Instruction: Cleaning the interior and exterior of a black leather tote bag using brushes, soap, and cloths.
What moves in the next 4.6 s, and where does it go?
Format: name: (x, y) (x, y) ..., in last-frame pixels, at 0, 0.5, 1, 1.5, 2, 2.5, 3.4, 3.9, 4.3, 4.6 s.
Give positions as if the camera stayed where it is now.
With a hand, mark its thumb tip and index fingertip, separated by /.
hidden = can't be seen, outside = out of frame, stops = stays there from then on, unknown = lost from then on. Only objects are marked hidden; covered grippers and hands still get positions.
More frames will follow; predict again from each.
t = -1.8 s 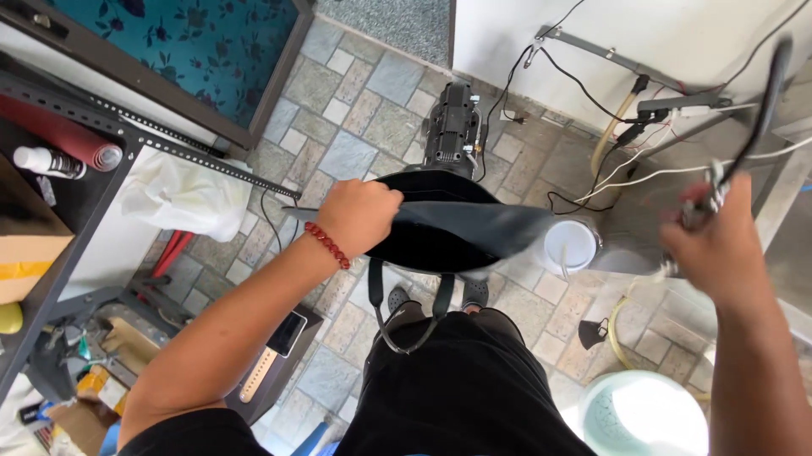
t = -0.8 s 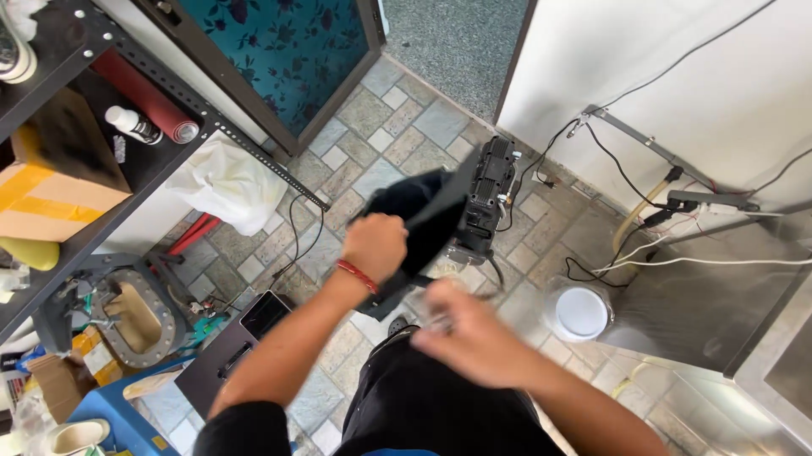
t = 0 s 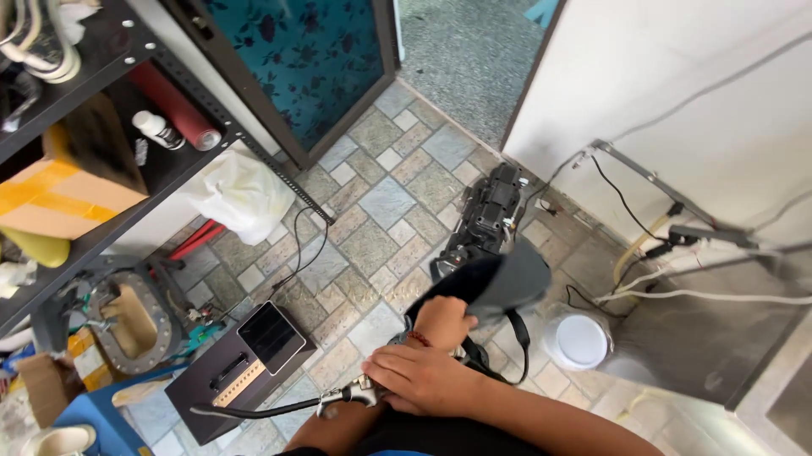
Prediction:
black leather tote bag: (480, 294) (366, 273) (362, 293) (359, 276) (343, 261) (337, 270) (343, 271) (332, 275) (333, 262) (342, 272)
air blow gun with hose: (349, 394) (477, 334) (390, 266) (424, 293) (411, 305) (402, 303) (394, 297) (405, 292) (383, 291) (372, 317)
left hand: (474, 320)/(460, 320) (371, 270)/(363, 278) (356, 284)/(344, 295) (301, 281)/(289, 284) (299, 277)/(294, 279) (301, 282)/(297, 284) (322, 297)/(314, 299) (320, 296)/(316, 297) (327, 291)/(324, 291) (309, 273)/(315, 257)
right hand: (391, 396)/(366, 365) (485, 355)/(480, 351) (388, 280)/(385, 284) (424, 311)/(430, 296) (412, 315)/(421, 316) (408, 314)/(417, 312) (407, 318)/(416, 310) (427, 302)/(425, 300) (402, 298)/(399, 295) (394, 325)/(389, 321)

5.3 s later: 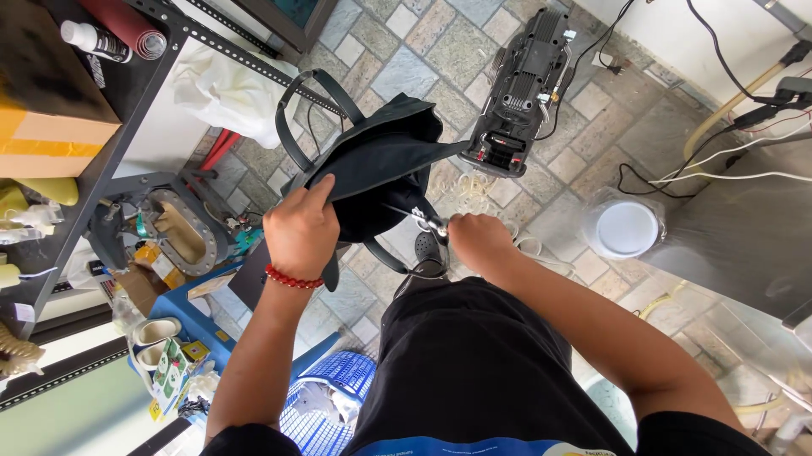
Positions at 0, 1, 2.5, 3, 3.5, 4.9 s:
black leather tote bag: (374, 171) (387, 170) (402, 199) (424, 186) (412, 196) (348, 159)
air blow gun with hose: (434, 224) (404, 226) (517, 229) (467, 222) (546, 220) (496, 117)
left hand: (320, 200)/(331, 177) (336, 192)/(350, 173) (369, 201)/(376, 192) (361, 199)/(375, 184) (363, 201)/(373, 191) (325, 183)/(329, 161)
right hand: (462, 241)/(464, 237) (443, 226)/(444, 224) (551, 240)/(555, 240) (511, 234)/(506, 228) (578, 235)/(584, 225) (544, 140)/(545, 137)

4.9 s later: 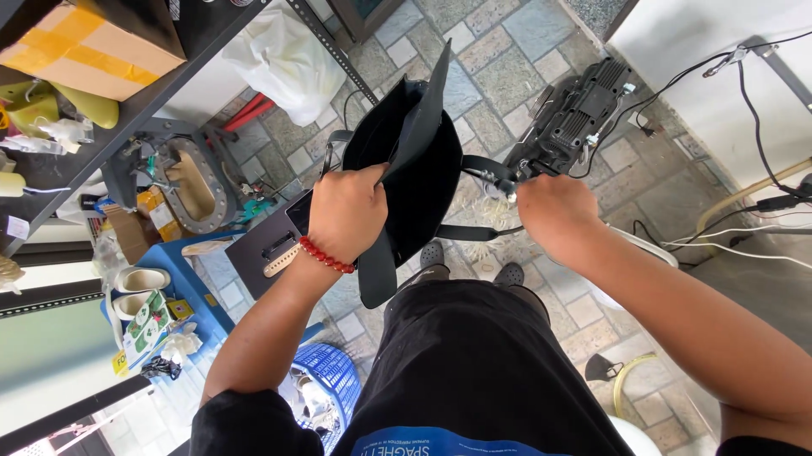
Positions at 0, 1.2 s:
air blow gun with hose: (507, 187) (477, 168)
left hand: (378, 183)/(386, 168) (356, 186)/(364, 168)
right hand: (540, 212)/(539, 213) (512, 196)/(511, 189)

